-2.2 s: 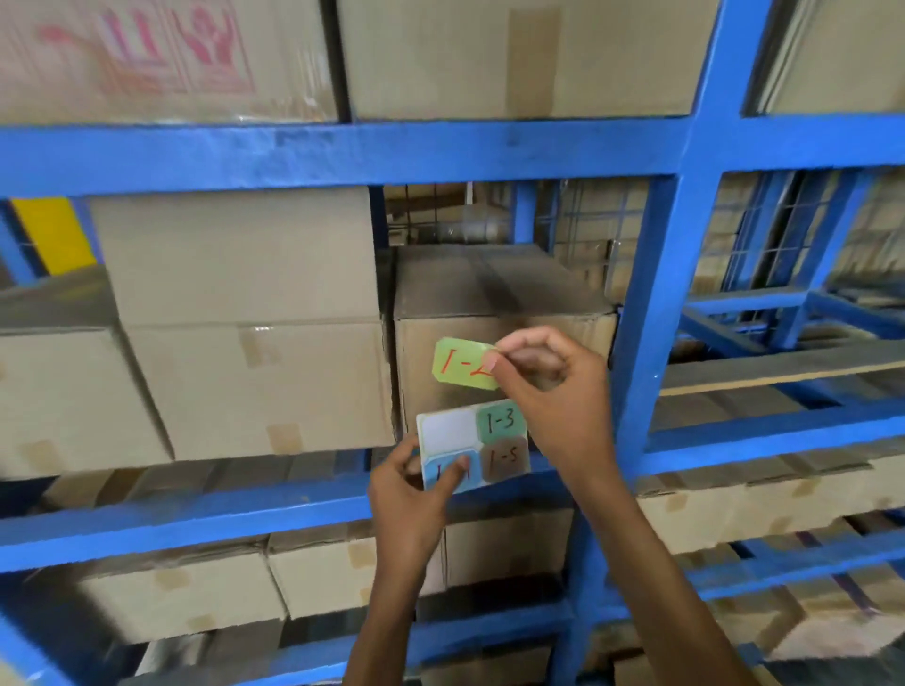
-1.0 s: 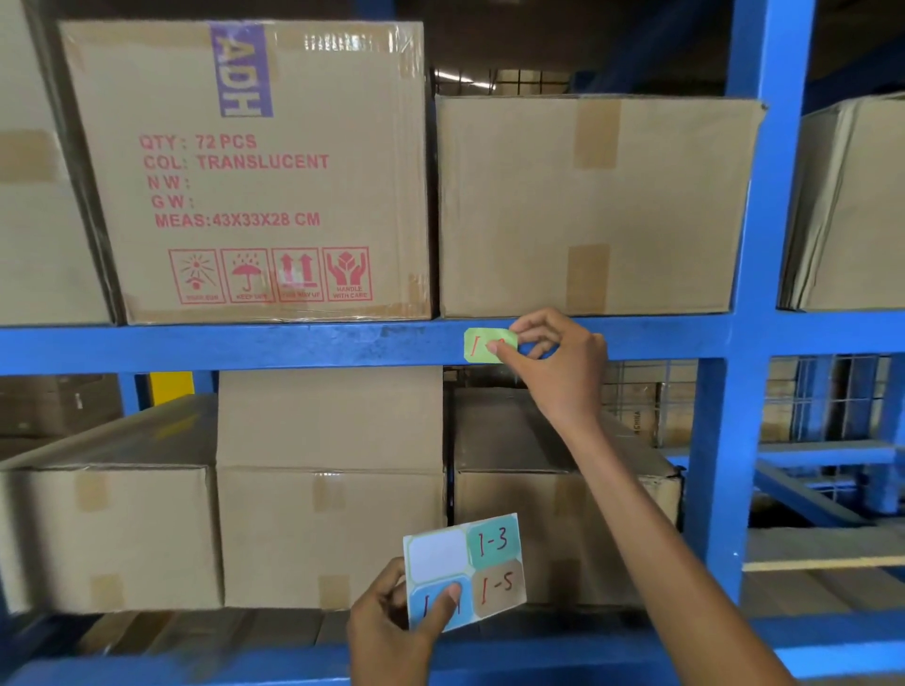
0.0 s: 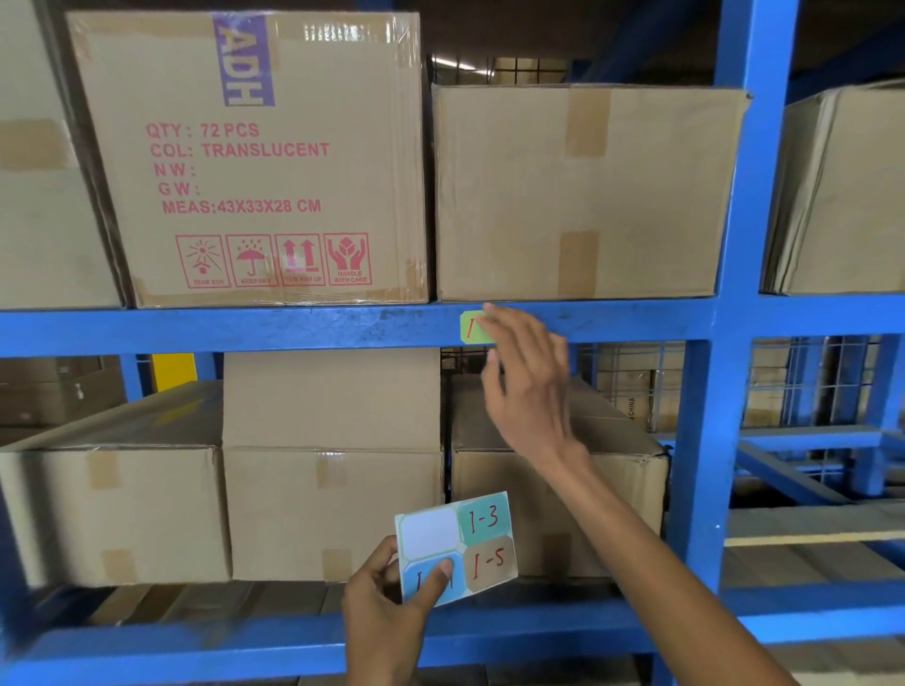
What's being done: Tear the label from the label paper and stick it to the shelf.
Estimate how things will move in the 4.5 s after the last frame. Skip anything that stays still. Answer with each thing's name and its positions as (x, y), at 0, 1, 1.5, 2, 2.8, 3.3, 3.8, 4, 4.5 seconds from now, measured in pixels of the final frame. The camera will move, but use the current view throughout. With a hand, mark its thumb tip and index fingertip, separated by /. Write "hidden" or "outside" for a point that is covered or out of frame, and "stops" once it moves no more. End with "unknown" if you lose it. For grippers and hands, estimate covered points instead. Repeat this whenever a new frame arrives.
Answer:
white label backing sheet: (455, 547) (428, 549) (427, 558) (425, 553) (479, 566) (516, 616) (506, 661) (484, 660) outside
blue 1-4 label: (431, 579) (406, 575) (413, 586) (427, 590) (471, 617) (481, 649) outside outside (504, 680)
teal 1-3 label: (484, 518) (458, 517) (456, 527) (441, 510) (498, 527) (556, 578) (536, 627) (510, 626) (449, 666)
brown 1-5 label: (489, 563) (472, 566) (463, 580) (465, 543) (526, 553) hidden hidden hidden outside
left hand: (454, 573)/(430, 536) (399, 542)/(406, 530) (398, 559)/(408, 541) (400, 577)/(407, 546) (444, 594)/(460, 574) (464, 601)/(483, 621) (455, 634)/(479, 639) (434, 656)/(457, 657) outside
right hand: (495, 351)/(487, 315) (442, 549)/(445, 520) (435, 595)/(442, 560) (446, 591)/(462, 569) (484, 610)/(491, 576) (498, 649)/(491, 625) outside outside/(511, 680) (495, 678)/(497, 655)

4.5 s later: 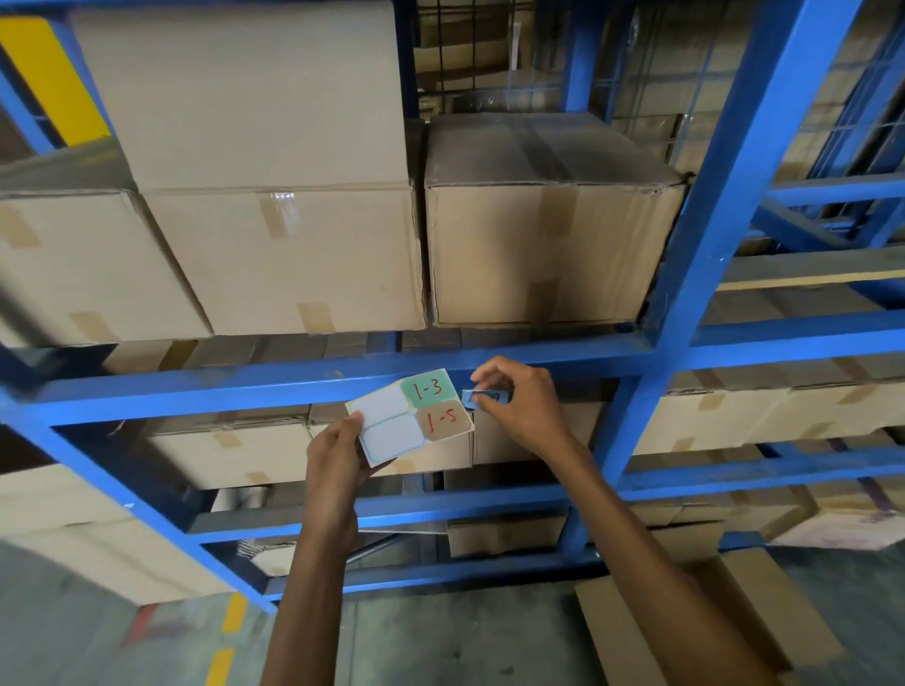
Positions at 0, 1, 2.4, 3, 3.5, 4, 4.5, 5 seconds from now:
white label backing sheet: (409, 417) (367, 419) (386, 416) (368, 410) (351, 401) (461, 377) (681, 380) (718, 385)
blue 1-4 label: (482, 399) (467, 386) stops
teal 1-3 label: (427, 388) (384, 387) (403, 386) (385, 380) (370, 372) (484, 349) (712, 364) (746, 375)
brown 1-5 label: (444, 420) (402, 417) (420, 416) (401, 410) (385, 402) (495, 386) (710, 402) (742, 410)
left hand: (361, 415)/(382, 417) (312, 422)/(336, 419) (332, 417)/(355, 411) (316, 412)/(342, 408) (301, 398)/(319, 396) (411, 366)/(430, 370) (633, 360)/(652, 368) (726, 416)/(689, 376)
right hand: (474, 397)/(476, 380) (455, 380)/(467, 374) (486, 420)/(491, 380) (433, 448)/(468, 383) (439, 447)/(465, 383) (541, 442)/(554, 405) (728, 376)/(757, 351) (770, 383)/(788, 352)

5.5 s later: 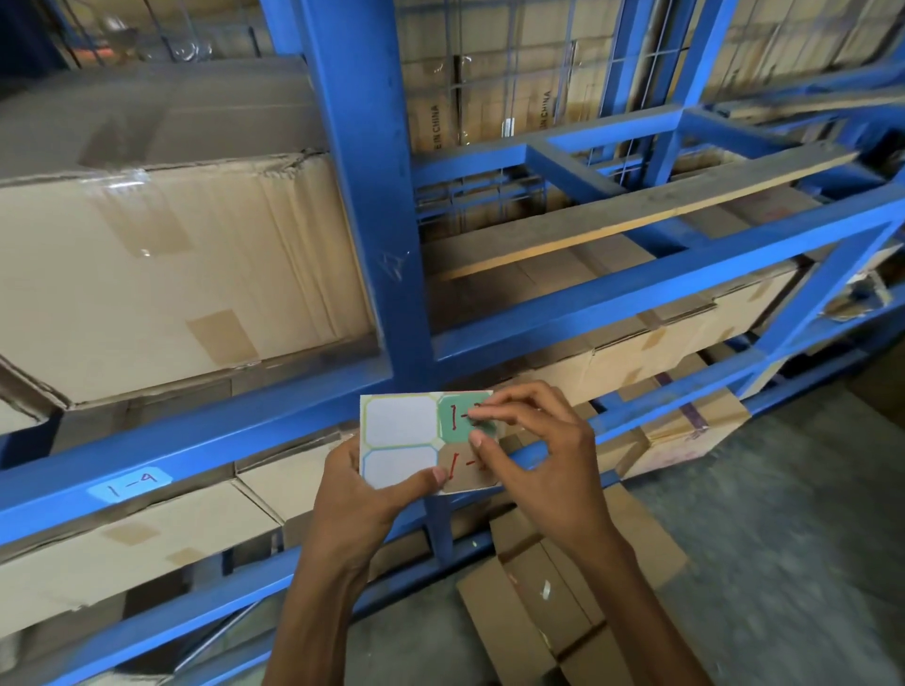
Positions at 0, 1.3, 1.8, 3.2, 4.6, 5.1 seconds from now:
white label backing sheet: (431, 444) (451, 433) (466, 388) (517, 171) (467, 185) (469, 181)
teal 1-3 label: (467, 416) (487, 398) (579, 353) outside outside outside
brown 1-5 label: (467, 467) (480, 454) (495, 415) (561, 199) (515, 208) (520, 207)
left hand: (444, 481)/(416, 441) (463, 466)/(437, 430) (463, 419)/(445, 387) (525, 213)/(508, 165) (479, 233)/(456, 188) (497, 238)/(458, 200)
right hand: (476, 431)/(477, 407) (496, 420)/(494, 417) (604, 361)/(588, 356) outside outside outside

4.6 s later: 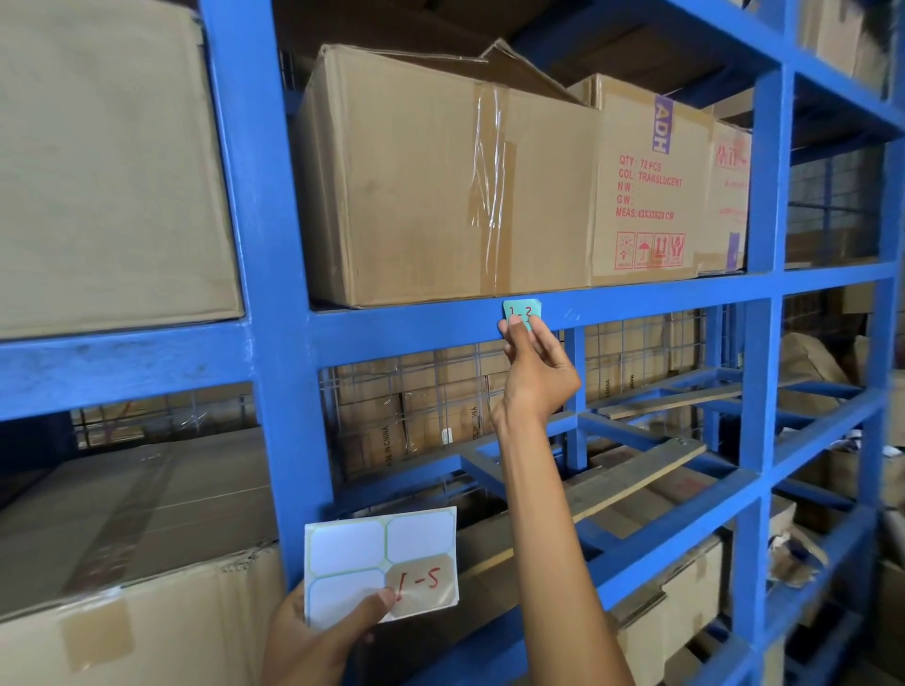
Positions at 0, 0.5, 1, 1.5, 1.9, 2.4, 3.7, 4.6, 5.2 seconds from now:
white label backing sheet: (382, 569) (383, 567) (385, 576) (383, 586) (393, 581) (414, 533) (416, 611) outside (399, 685)
brown 1-5 label: (420, 583) (423, 584) (425, 596) (424, 605) (436, 598) (463, 547) (455, 654) (555, 650) (547, 648)
left hand: (393, 609)/(373, 573) (405, 618)/(376, 581) (396, 621)/(377, 590) (398, 629)/(378, 593) (413, 622)/(387, 593) (419, 555)/(405, 515) (409, 610)/(404, 599) outside/(391, 679) (393, 685)/(386, 672)
right hand: (510, 321)/(527, 318) (508, 321)/(525, 318) (514, 337)/(534, 311) (492, 384)/(514, 304) (486, 404)/(530, 333) (504, 542)/(503, 498) (489, 644)/(493, 642) (557, 662)/(573, 640) (545, 655)/(561, 640)

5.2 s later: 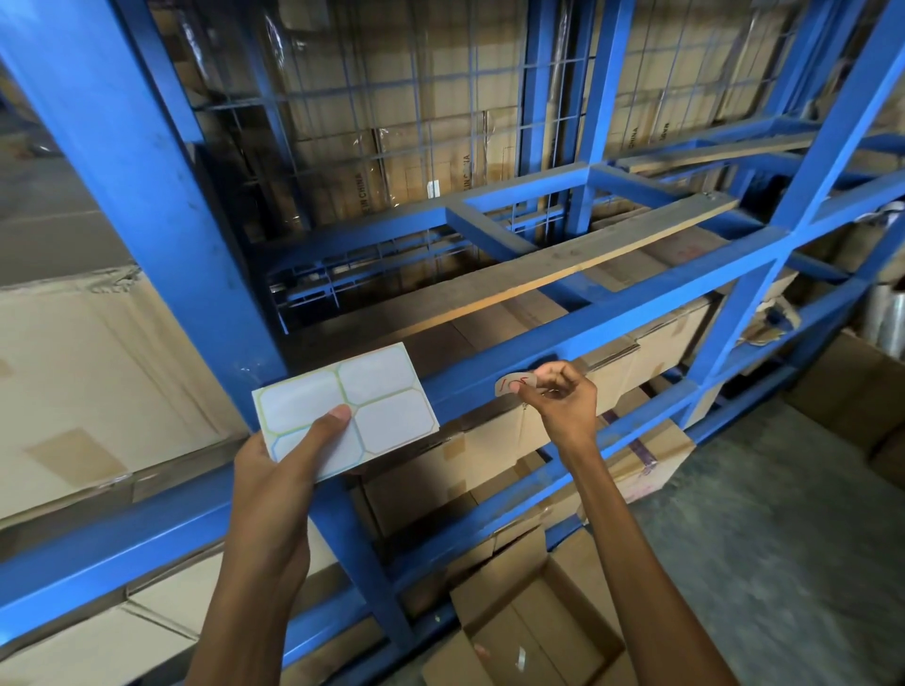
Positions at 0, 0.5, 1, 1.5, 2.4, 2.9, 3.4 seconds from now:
white label backing sheet: (346, 410) (338, 410) (339, 417) (326, 432) (402, 666) outside hidden
left hand: (338, 410)/(330, 399) (331, 410)/(323, 399) (333, 420)/(327, 407) (320, 433)/(314, 420) (396, 672)/(392, 648) outside unknown
right hand: (514, 389)/(532, 377) (512, 384)/(534, 372) (563, 371)/(567, 364) (461, 433)/(509, 370) (521, 651)/(478, 641) outside unknown

